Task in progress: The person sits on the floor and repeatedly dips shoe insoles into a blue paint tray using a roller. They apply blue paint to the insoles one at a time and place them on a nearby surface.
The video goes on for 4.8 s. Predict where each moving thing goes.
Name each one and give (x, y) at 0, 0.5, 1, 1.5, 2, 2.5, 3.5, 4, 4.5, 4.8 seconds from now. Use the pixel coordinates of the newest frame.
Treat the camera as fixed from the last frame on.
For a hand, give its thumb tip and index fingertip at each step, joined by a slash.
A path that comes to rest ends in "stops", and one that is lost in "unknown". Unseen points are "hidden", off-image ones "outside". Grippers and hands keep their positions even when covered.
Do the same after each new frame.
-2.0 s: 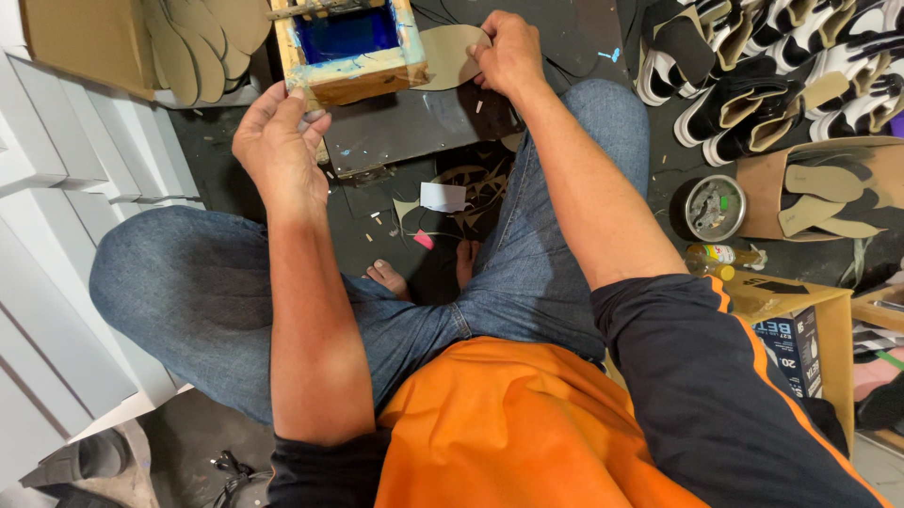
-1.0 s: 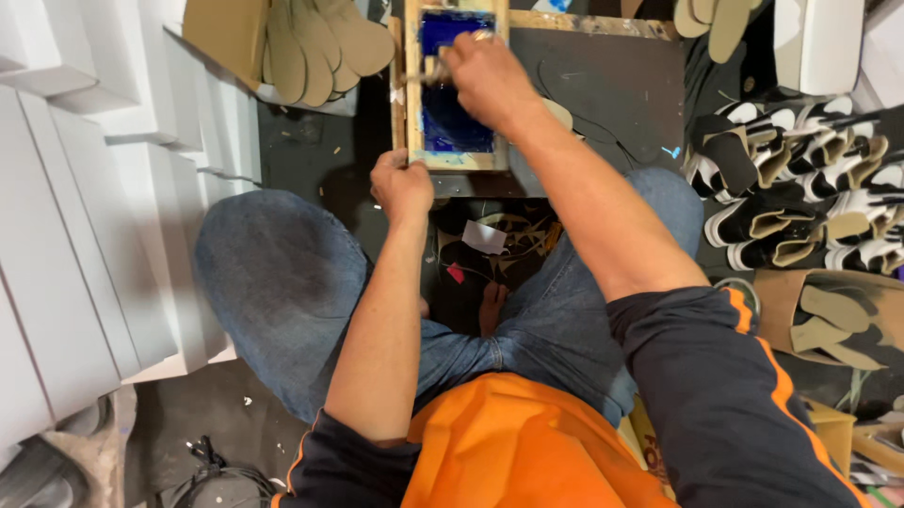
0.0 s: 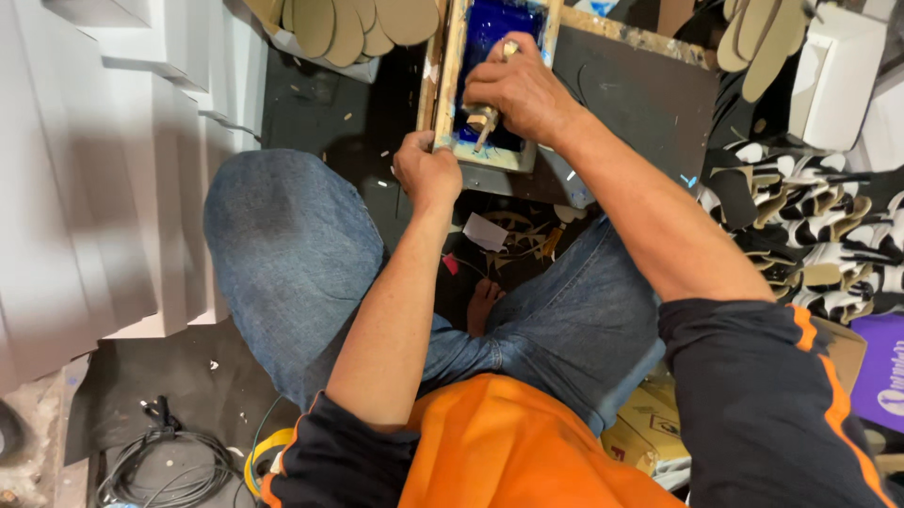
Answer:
wooden screen-printing frame with blue ink: (497, 78) (495, 74) (495, 72) (497, 63) (504, 57) (499, 61) (494, 63) (500, 57) (503, 56) (510, 47)
wooden squeegee with crossbar: (489, 107) (516, 106) (499, 42) (512, 46) stops
tan insole with black underside: (567, 132) (567, 132) (567, 132) (567, 132) (556, 123) (644, 105) outside stops
tan insole with black underside: hidden hidden hidden hidden hidden hidden (587, 96) (620, 104) (688, 93) (588, 124)
left hand: (440, 149)/(436, 136) (439, 144)/(431, 135) (440, 151)/(433, 138) (444, 129)/(429, 118) (446, 122)/(428, 113) (439, 126)/(424, 117) (442, 129)/(429, 120) (440, 126)/(420, 111) (439, 120)/(423, 107) (442, 109)/(428, 100)
right hand: (483, 91)/(463, 106) (507, 102)/(515, 123) (526, 53)/(506, 28) (586, 95)/(606, 68) (573, 142)/(592, 127) (696, 150)/(703, 136) (598, 98)/(599, 85) (619, 139)/(639, 102) (663, 111)/(668, 110) (605, 146)/(606, 166)

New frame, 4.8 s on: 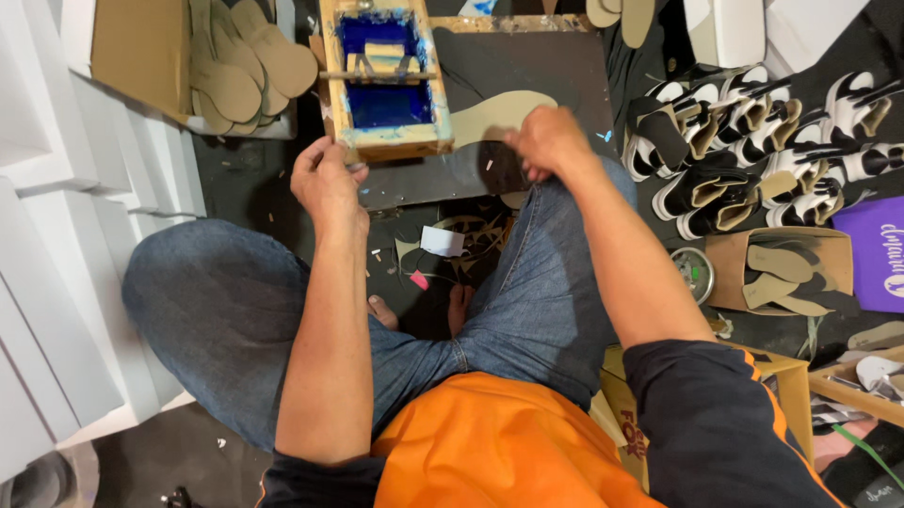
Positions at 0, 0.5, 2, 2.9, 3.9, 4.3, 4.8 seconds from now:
wooden screen-printing frame with blue ink: (384, 73) (387, 68) (386, 73) (389, 97) stops
wooden squeegee with crossbar: (381, 65) (381, 65) (381, 65) (373, 85) (392, 106) (380, 122) (357, 121)
tan insole with black underside: (487, 119) (485, 121) (467, 120) hidden (401, 130) stops
left hand: (341, 145)/(329, 141) (338, 129)/(332, 130) (338, 128)/(334, 129) (361, 175)/(358, 173) stops
right hand: (509, 133)/(517, 150) (530, 112)/(536, 92) (482, 105)/(494, 96) (400, 86)/(392, 85) (415, 99)/(404, 113) (406, 127)/(412, 133) (398, 95)/(376, 114)

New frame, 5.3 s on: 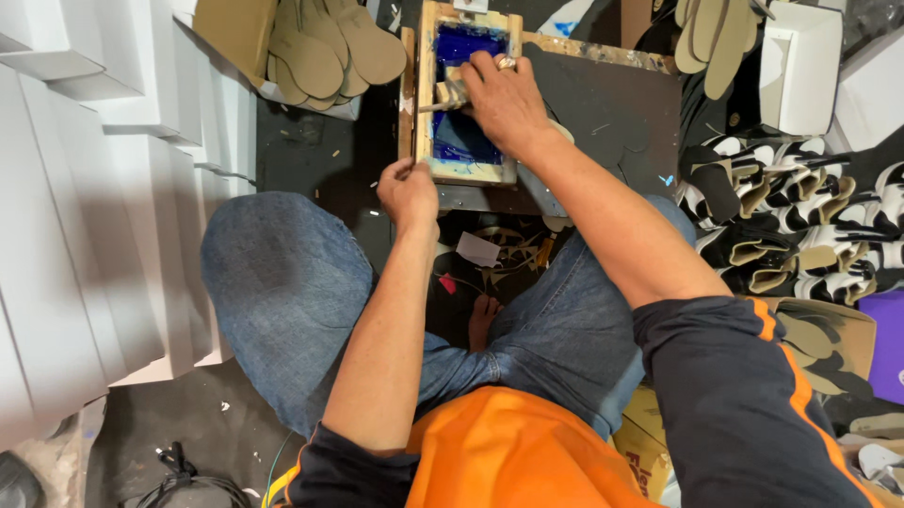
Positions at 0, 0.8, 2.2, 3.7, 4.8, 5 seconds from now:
wooden squeegee with crossbar: (460, 93) (481, 76) (481, 76) (481, 76) (481, 76) (480, 90)
tan insole with black underside: (557, 133) (546, 145) (335, 38) stops
tan insole with black underside: hidden hidden (557, 79) (541, 135) (541, 143) (541, 143)
left hand: (423, 164)/(416, 161) (423, 120)/(419, 126) (425, 150)/(413, 149) (432, 130)/(416, 125) (430, 140)/(421, 135) (426, 165)/(424, 158)
right hand: (468, 99)/(464, 65) (539, 144)/(555, 110) (543, 100)/(558, 67) (525, 136)/(530, 109) (569, 81)/(561, 68) (490, 119)/(484, 78)

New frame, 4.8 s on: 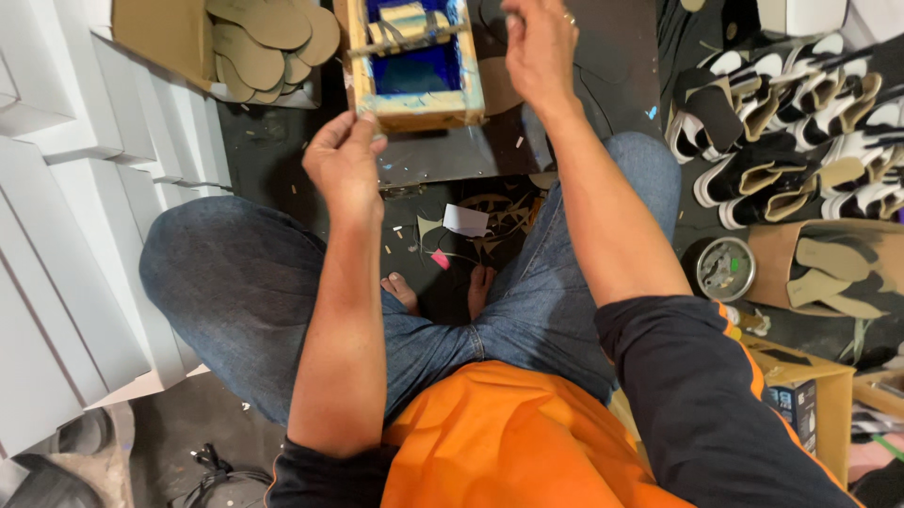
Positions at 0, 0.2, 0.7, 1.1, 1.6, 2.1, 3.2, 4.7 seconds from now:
wooden screen-printing frame with blue ink: (412, 54) (414, 62) (414, 67) (419, 67) (413, 66) (413, 64) (410, 44) (422, 75)
wooden squeegee with crossbar: (407, 32) (408, 51) (396, 31) (423, 91) (399, 100) (379, 96) (414, 44) (414, 44)
tan insole with black underside: (494, 85) (494, 85) (494, 85) (494, 85) (494, 85) (494, 85) (498, 95) (376, 13)
left hand: (369, 115)/(362, 112) (378, 142)/(376, 135) (385, 150)/(383, 147) (389, 148)/(381, 145) (391, 149)/(381, 146) (387, 151)/(382, 147) (370, 114)/(362, 118) (390, 142)/(370, 140)
right hand: (510, 22)/(499, 9) (431, 80)/(416, 36) (431, 39)/(413, 15) (442, 76)/(425, 84) (428, 75)/(430, 96) (419, 63)/(409, 80) (513, 103)/(508, 66) (430, 38)/(428, 13)

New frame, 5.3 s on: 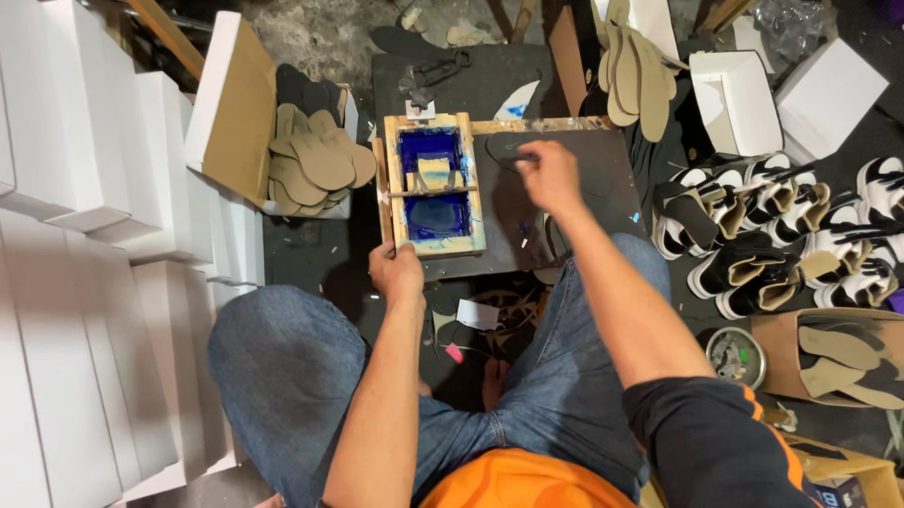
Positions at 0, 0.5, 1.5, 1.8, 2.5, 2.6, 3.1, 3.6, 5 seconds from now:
tan insole with black underside: (530, 158) (529, 162) (552, 188) (541, 198) (519, 199) (513, 205) (504, 209) (505, 207) (510, 220)
left hand: (409, 246)/(392, 245) (408, 249)/(390, 247) (401, 249)/(388, 245) (403, 236)/(391, 235) (399, 213)/(389, 218) (399, 214)/(390, 219) (400, 214)/(391, 219) (401, 214)/(391, 218) (406, 247)/(396, 246)
right hand: (519, 165)/(519, 152) (525, 179)/(533, 151) (556, 202)/(556, 201) (544, 197)/(546, 207) (522, 207)/(548, 185) (507, 212)/(533, 194) (492, 223)/(510, 200) (490, 221)/(516, 195) (443, 198)/(431, 176)

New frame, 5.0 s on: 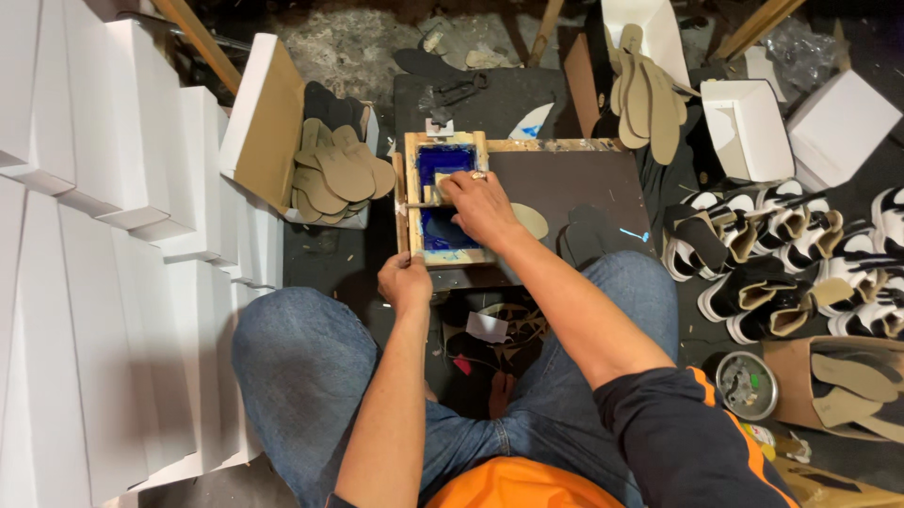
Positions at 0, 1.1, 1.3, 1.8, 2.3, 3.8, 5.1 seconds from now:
wooden squeegee with crossbar: (451, 190) (448, 218) (463, 216) (465, 214) (450, 203) stops
tan insole with black underside: (524, 222) (524, 222) (524, 222) (524, 222) (524, 222) (468, 167) (338, 159)
right hand: (456, 207)/(446, 186) (443, 212)/(442, 220) (455, 210)/(460, 221) (465, 200)/(467, 210) (455, 202)/(451, 185) (508, 188)/(514, 174) (585, 245)/(589, 223)

